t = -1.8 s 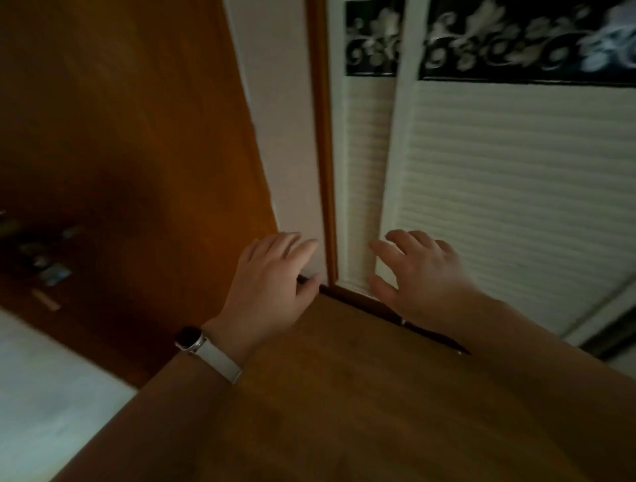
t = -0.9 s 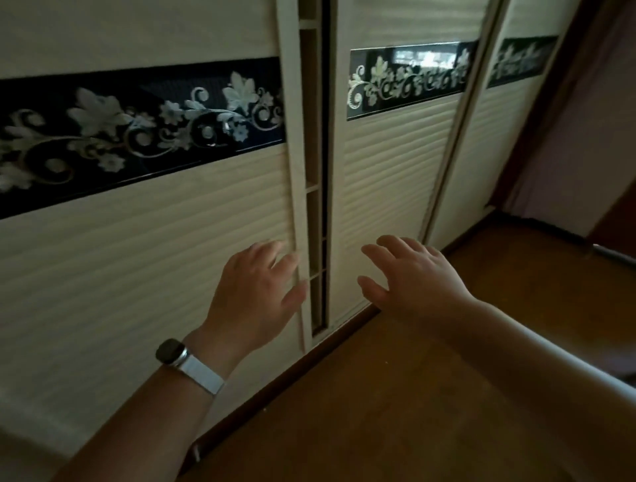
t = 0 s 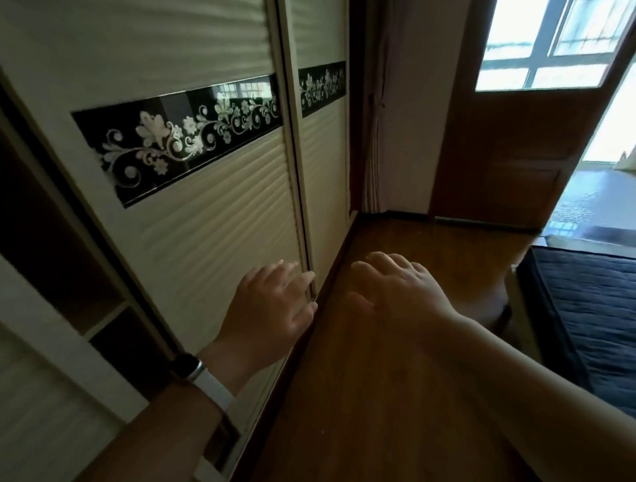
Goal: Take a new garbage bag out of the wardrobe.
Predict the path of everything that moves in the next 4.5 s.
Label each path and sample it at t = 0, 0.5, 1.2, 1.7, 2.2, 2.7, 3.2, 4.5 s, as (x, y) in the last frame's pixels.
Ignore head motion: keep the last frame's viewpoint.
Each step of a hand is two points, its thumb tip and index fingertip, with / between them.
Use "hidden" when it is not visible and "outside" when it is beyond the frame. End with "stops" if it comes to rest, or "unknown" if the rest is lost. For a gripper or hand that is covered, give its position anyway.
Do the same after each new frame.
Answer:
white sliding wardrobe door with black floral band: (323, 117) (323, 117) (323, 117) (323, 117) (323, 117) (323, 117) (316, 87) (339, 76)
left hand: (313, 304)/(307, 280) (369, 213)/(361, 202) (327, 166)/(326, 158) (310, 142)/(307, 133) (300, 96)/(294, 85) (301, 78)/(298, 60) (300, 81)/(296, 63) (322, 75)/(320, 60)
right hand: (347, 293)/(351, 266) (397, 210)/(398, 196) (344, 156)/(346, 147) (327, 122)/(327, 112) (318, 98)/(314, 88) (305, 89)/(304, 73) (298, 84)/(298, 67) (319, 79)/(320, 66)

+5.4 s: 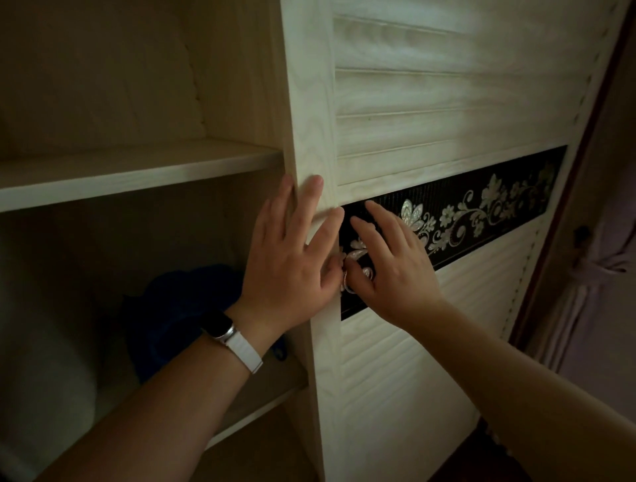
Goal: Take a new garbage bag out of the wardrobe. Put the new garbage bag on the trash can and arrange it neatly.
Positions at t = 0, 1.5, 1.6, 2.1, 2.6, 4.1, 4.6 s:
white sliding wardrobe door with black floral band: (442, 229) (255, 348) (255, 348) (255, 348) (255, 348) (255, 348) hidden
blue plastic garbage bag: (184, 316) (184, 316) (176, 335) (123, 378) outside hidden hidden
left hand: (337, 251)/(333, 206) (191, 428)/(187, 431) (191, 428)/(188, 430) (174, 436)/(175, 439) outside unknown
right hand: (350, 253)/(357, 218) (268, 368)/(269, 362) (270, 375)/(270, 370) (229, 427)/(230, 423) outside unknown

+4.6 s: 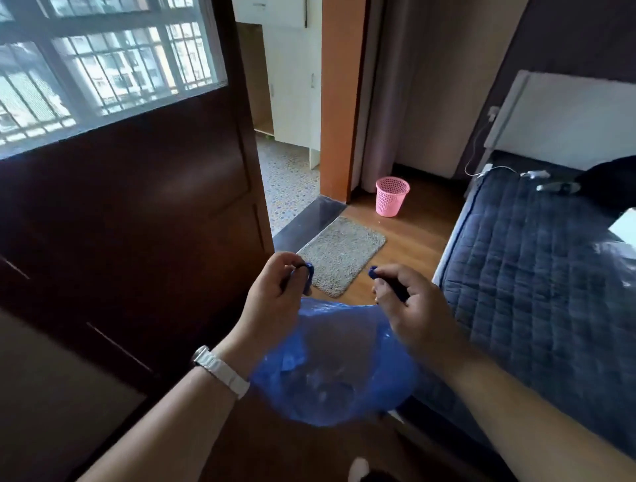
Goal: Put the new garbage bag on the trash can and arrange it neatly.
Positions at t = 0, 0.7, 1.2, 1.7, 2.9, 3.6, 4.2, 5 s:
blue plastic garbage bag: (333, 360) (395, 143) (439, 104) (450, 81) (495, 53) (471, 55) (441, 75) (432, 136)
left hand: (304, 270)/(308, 270) (360, 146)/(358, 154) (413, 122)/(413, 125) (441, 98)/(440, 100) (474, 71)/(477, 70) (453, 71)/(455, 72) (423, 84)/(425, 86) (416, 139)/(416, 139)
right hand: (376, 284)/(368, 277) (395, 158)/(393, 158) (439, 126)/(440, 128) (463, 101)/(463, 101) (492, 74)/(492, 74) (468, 71)/(469, 70) (433, 86)/(433, 86) (417, 141)/(418, 140)

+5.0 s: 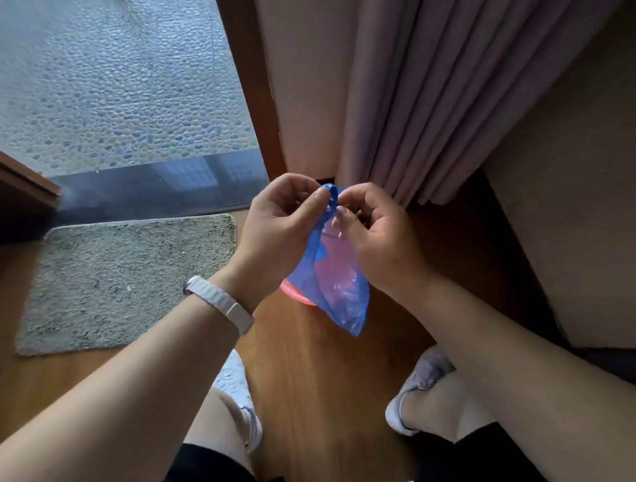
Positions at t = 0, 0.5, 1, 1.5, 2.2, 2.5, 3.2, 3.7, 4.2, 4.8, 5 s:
blue plastic garbage bag: (331, 270) (335, 405) (350, 283) (328, 226) (298, 235) (308, 247) (311, 255) (322, 255) (309, 259) (316, 264) (318, 263)
left hand: (328, 191)/(324, 197) (334, 262)/(330, 269) (328, 135)/(330, 153) (288, 182)/(294, 190) (244, 222)/(245, 230) (259, 230)/(258, 240) (282, 228)/(281, 234) (313, 229)/(313, 231) (279, 229)/(279, 233) (302, 228)/(304, 226) (295, 232)/(299, 228)
right hand: (337, 207)/(335, 206) (327, 276)/(328, 273) (390, 254)/(390, 220) (356, 223)/(354, 218) (305, 237)/(315, 189) (303, 267)/(308, 243) (323, 257)/(320, 250) (335, 256)/(336, 227) (319, 269)/(325, 241) (314, 251)/(311, 240) (334, 241)/(335, 245)

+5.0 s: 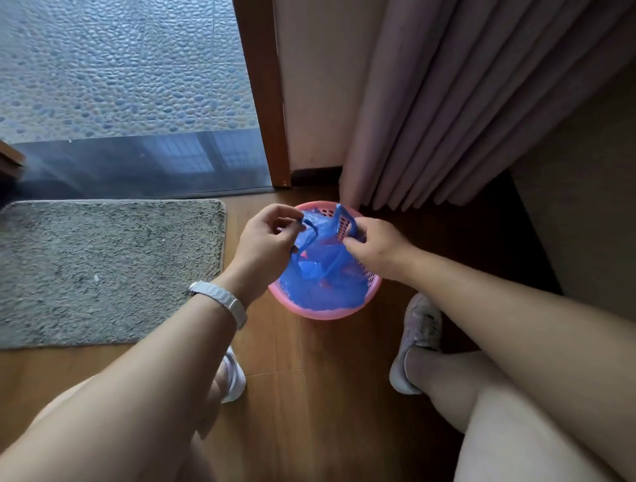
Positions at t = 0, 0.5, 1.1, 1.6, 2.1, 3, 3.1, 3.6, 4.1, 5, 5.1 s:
blue plastic garbage bag: (324, 266) (335, 264) (325, 257) (324, 260) (325, 270) (315, 267) (316, 275) (331, 317) (328, 318) (327, 327) (327, 329)
pink perforated trash can: (324, 260) (324, 260) (324, 260) (324, 260) (324, 260) (315, 261) (317, 271) (330, 318) (328, 318) (330, 329) (329, 330)
left hand: (297, 224)/(303, 220) (235, 254)/(244, 245) (311, 321)/(313, 297) (254, 295)/(254, 302) (259, 319)/(280, 315) (265, 269)/(267, 271) (268, 264)/(269, 273) (278, 276)/(271, 291) (281, 270)/(279, 271) (267, 269)/(272, 265) (292, 268)/(291, 256)
right hand: (346, 239)/(346, 244) (430, 259)/(431, 262) (344, 287)/(326, 267) (380, 289)/(385, 286) (401, 310)/(403, 317) (364, 277)/(364, 272) (365, 277)/(363, 270) (373, 290)/(377, 284) (360, 298)/(358, 294) (353, 277)/(361, 273) (352, 277)/(360, 273)

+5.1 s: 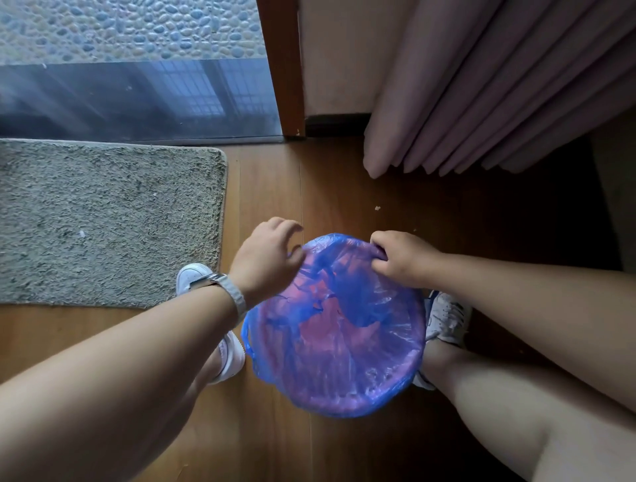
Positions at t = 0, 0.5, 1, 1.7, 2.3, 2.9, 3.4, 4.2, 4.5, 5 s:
blue plastic garbage bag: (338, 324) (330, 321) (318, 293) (306, 297) (299, 290) (316, 294) (321, 276) (320, 283) (322, 274) (321, 261)
pink perforated trash can: (340, 324) (333, 322) (320, 290) (307, 294) (296, 285) (314, 292) (316, 274) (318, 283) (323, 273) (321, 259)
left hand: (298, 246)/(299, 230) (320, 247)/(302, 248) (285, 230)/(274, 227) (299, 214)/(293, 217) (339, 236)/(339, 222) (326, 214)/(318, 212) (281, 205)/(278, 208) (331, 207)/(329, 204) (297, 198)/(294, 201) (274, 202)/(271, 186)
right hand: (374, 261)/(385, 258) (353, 250)/(356, 242) (372, 248)/(379, 245) (348, 256)/(358, 254) (363, 241)/(353, 244) (352, 238)/(355, 227) (366, 235)/(384, 233) (366, 240)/(371, 229) (376, 234)/(383, 230) (376, 232)/(383, 230)

